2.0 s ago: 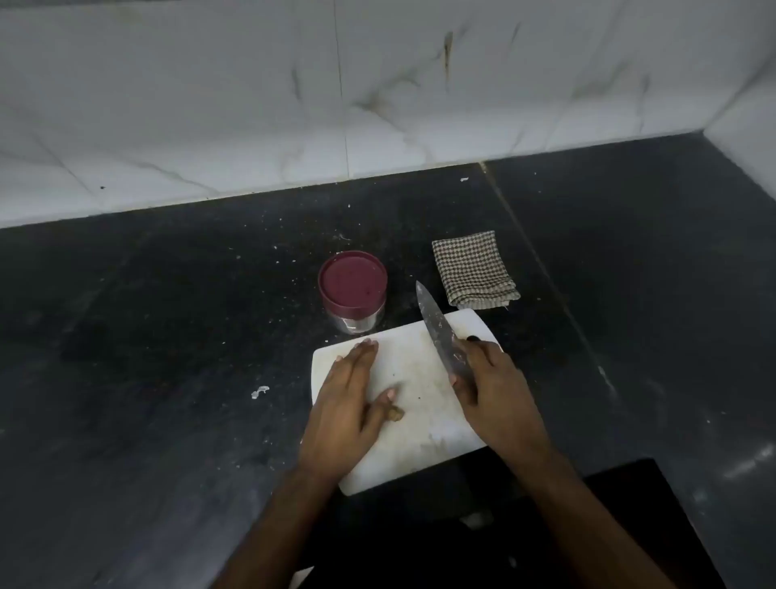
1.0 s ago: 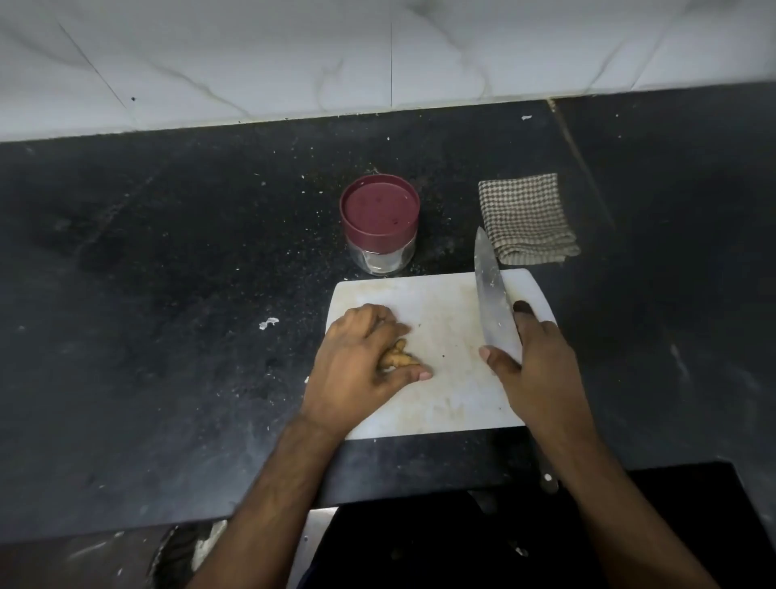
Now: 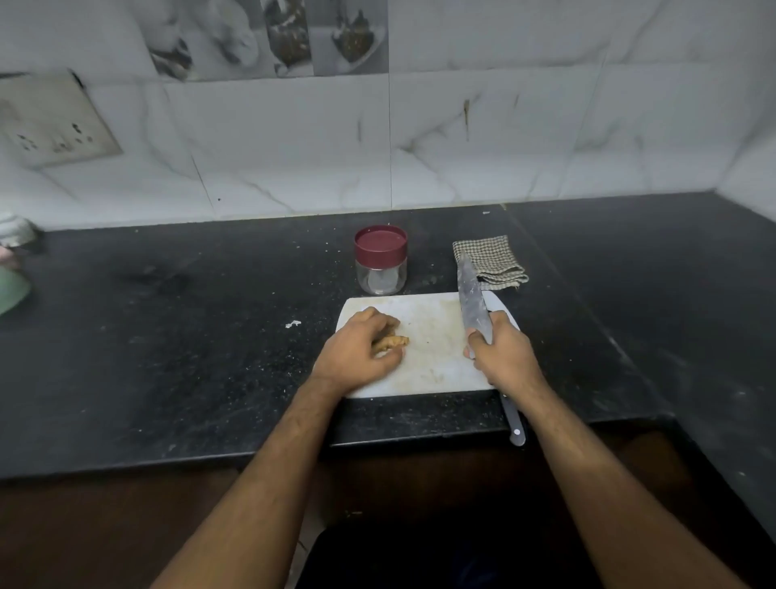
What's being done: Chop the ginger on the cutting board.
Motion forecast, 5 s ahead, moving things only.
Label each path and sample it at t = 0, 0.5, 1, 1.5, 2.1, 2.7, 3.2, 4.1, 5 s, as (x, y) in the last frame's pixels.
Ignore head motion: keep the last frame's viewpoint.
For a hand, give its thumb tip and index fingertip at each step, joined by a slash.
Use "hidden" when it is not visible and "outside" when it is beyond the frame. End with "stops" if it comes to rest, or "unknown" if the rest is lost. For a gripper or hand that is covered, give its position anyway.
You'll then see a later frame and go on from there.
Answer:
large kitchen knife with black handle: (480, 330) (481, 322) (480, 326) (458, 361) (450, 348) (449, 357) (446, 355) (438, 349) (433, 354)
ginger root: (389, 344) (394, 337) (384, 330) (407, 331) (409, 337) (404, 332) stops
left hand: (403, 348)/(396, 323) (401, 334)/(394, 332) (388, 326)/(397, 309) (404, 316)/(407, 309) (417, 332)/(409, 317) (414, 337)/(406, 323) (412, 336)/(404, 310) (412, 336)/(405, 319) (413, 337)/(404, 323)
right hand: (474, 329)/(477, 328) (473, 324)/(476, 327) (469, 326)/(472, 327) (453, 368)/(451, 360) (457, 359)/(460, 347) (466, 372)/(459, 350) (459, 370)/(455, 352) (463, 384)/(448, 357) (462, 407)/(447, 369)

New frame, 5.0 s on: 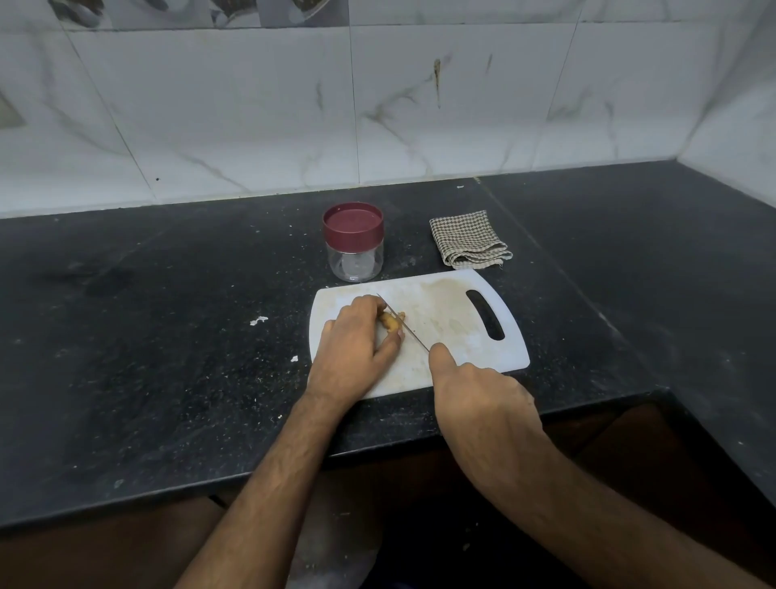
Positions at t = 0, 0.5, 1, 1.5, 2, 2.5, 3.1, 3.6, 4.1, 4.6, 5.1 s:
large kitchen knife with black handle: (424, 346) (433, 343) (433, 344) (429, 348) (436, 351) (456, 336) (435, 349) (423, 350) (410, 342) (414, 343) (417, 345)
small ginger offcut: hidden hidden hidden (404, 317) (417, 318) (425, 314) (434, 310) stops
left hand: (399, 328)/(388, 313) (399, 326)/(388, 303) (399, 326)/(389, 305) (397, 328)/(384, 305) (394, 331)/(381, 300) (396, 333)/(392, 299) (398, 337)/(396, 309) (395, 333)/(397, 316) (394, 335)/(402, 318) (396, 331)/(397, 311) (398, 331)/(394, 308)
right hand: (459, 401)/(440, 361) (469, 385)/(446, 346) (459, 371)/(447, 349) (463, 378)/(442, 345) (458, 377)/(448, 360) (475, 355)/(470, 339) (451, 381)/(445, 355) (440, 404)/(431, 361) (420, 398)/(417, 366) (425, 377)/(419, 354) (428, 389)/(425, 362)

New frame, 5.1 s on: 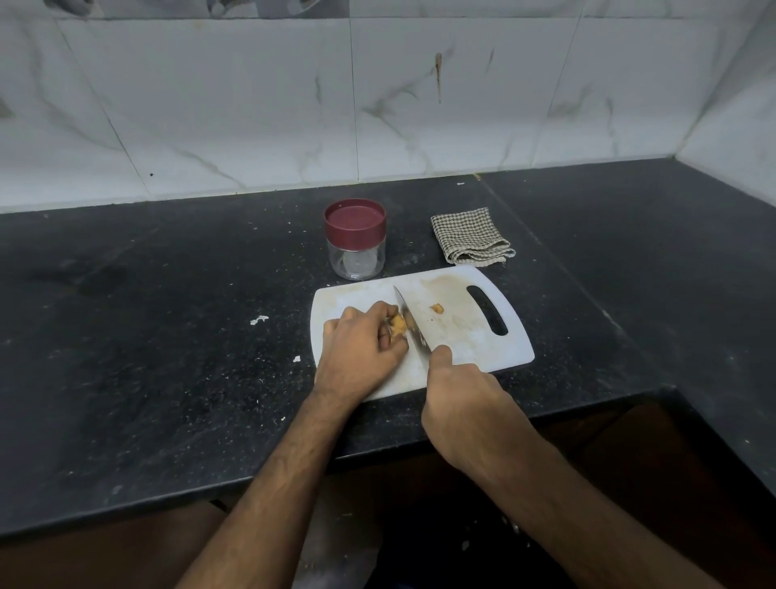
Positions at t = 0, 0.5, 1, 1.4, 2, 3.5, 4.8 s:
large kitchen knife with black handle: (423, 345) (425, 348) (424, 346) (419, 347) (419, 334) (448, 333) (428, 347)
left hand: (402, 331)/(398, 307) (402, 332)/(405, 308) (403, 331)/(406, 307) (404, 331)/(406, 309) (400, 330)/(402, 300) (390, 319)/(398, 324) (398, 333)/(399, 327)
right hand: (435, 390)/(431, 362) (441, 398)/(434, 366) (440, 400)/(433, 375) (429, 389)/(427, 370) (435, 370)/(429, 347) (452, 345)/(455, 347) (439, 367)/(438, 362)

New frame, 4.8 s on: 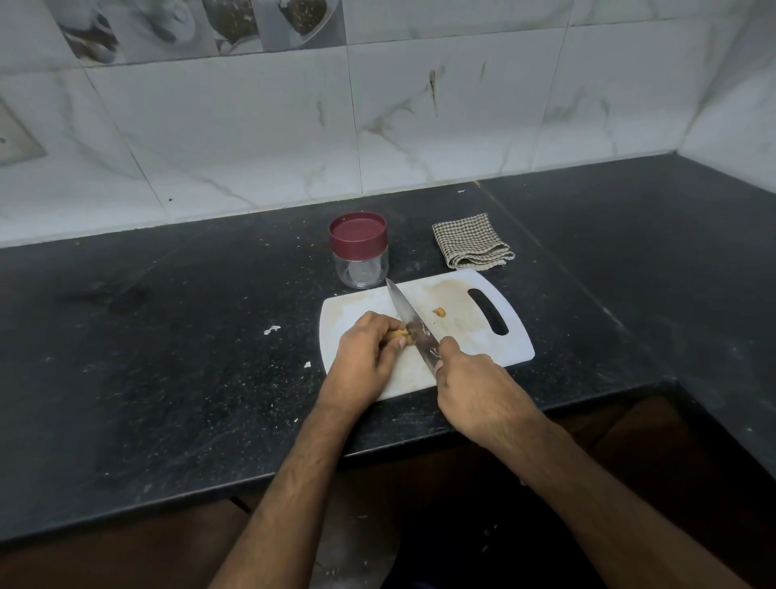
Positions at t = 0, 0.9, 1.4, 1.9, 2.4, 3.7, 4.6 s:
large kitchen knife with black handle: (429, 349) (427, 341) (429, 346) (424, 341) (417, 339) (443, 350) (444, 351)
left hand: (401, 337)/(403, 331) (404, 336)/(400, 331) (406, 335)/(404, 330) (404, 335)/(403, 333) (403, 337)/(401, 334) (411, 343)/(410, 332) (420, 350)/(405, 336)
right hand: (440, 367)/(439, 362) (457, 379)/(440, 351) (454, 383)/(438, 347) (456, 373)/(435, 349) (448, 373)/(433, 348) (467, 376)/(452, 348) (465, 377)/(455, 356)

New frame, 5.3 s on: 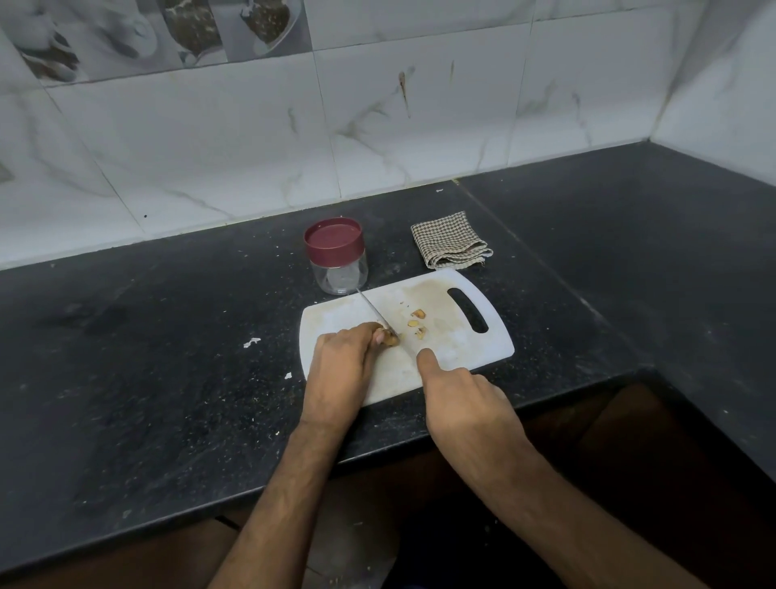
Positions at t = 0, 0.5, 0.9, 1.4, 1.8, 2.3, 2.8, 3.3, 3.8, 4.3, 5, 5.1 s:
large kitchen knife with black handle: (411, 351) (409, 356) (403, 352) (398, 343) (395, 340) (398, 338) (418, 328) (403, 345) (410, 339) (418, 336) (383, 338) (386, 339)
left hand: (381, 330)/(385, 337) (385, 343)/(379, 352) (384, 343)/(377, 356) (385, 343)/(375, 358) (385, 344)/(374, 360) (385, 345)/(376, 359) (388, 342)/(384, 347) (387, 342)/(378, 356) (387, 344)/(383, 348) (384, 345)/(382, 333) (380, 348)/(381, 353) (381, 345)/(375, 360)
right hand: (442, 384)/(422, 350) (449, 392)/(423, 361) (444, 383)/(417, 352) (439, 370)/(413, 339) (437, 365)/(414, 335) (433, 366)/(418, 321) (457, 363)/(429, 318) (448, 373)/(417, 334) (443, 365)/(422, 330) (427, 344)/(427, 338) (402, 356)/(396, 348) (404, 352)/(398, 347)

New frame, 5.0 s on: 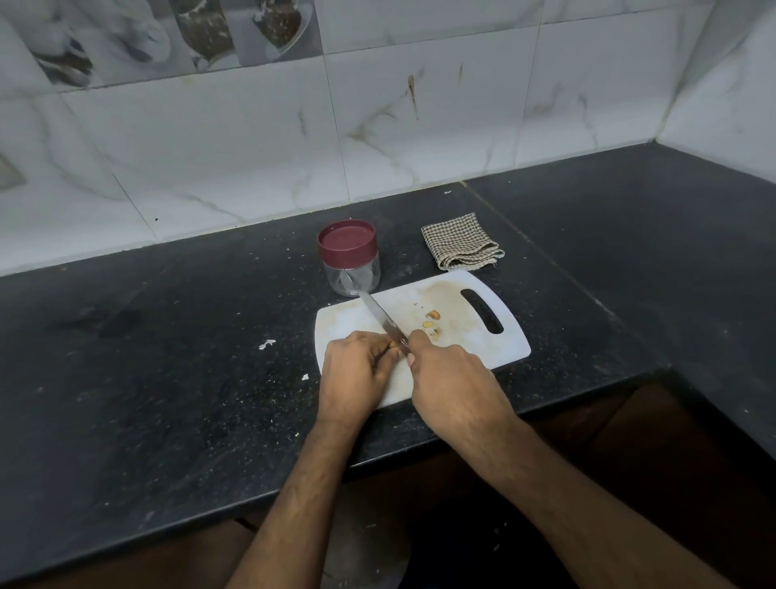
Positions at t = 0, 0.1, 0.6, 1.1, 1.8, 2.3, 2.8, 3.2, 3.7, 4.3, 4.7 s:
large kitchen knife with black handle: (401, 339) (404, 340) (409, 341) (432, 334) (443, 342) (444, 339) (438, 335) (425, 353) (420, 349) (411, 349) (402, 340)
ginger root: (395, 345) (394, 343) (393, 342) (383, 331) (385, 339) (373, 336) (375, 332) (385, 340) stops
left hand: (396, 349)/(397, 354) (397, 346)/(392, 361) (402, 342)/(396, 354) (376, 342)/(378, 316) (397, 339)/(366, 324) (371, 343)/(356, 325) (374, 336)/(352, 317) (384, 344)/(376, 327) (392, 349)/(390, 341) stops
right hand: (421, 357)/(414, 349) (422, 353)/(417, 348) (427, 349)/(420, 339) (449, 346)/(443, 335) (469, 345)/(454, 338) (463, 346)/(454, 332) (458, 340)/(448, 328) (438, 362)/(432, 354) (442, 365)/(430, 351) (444, 379)/(424, 353) (431, 369)/(416, 352)

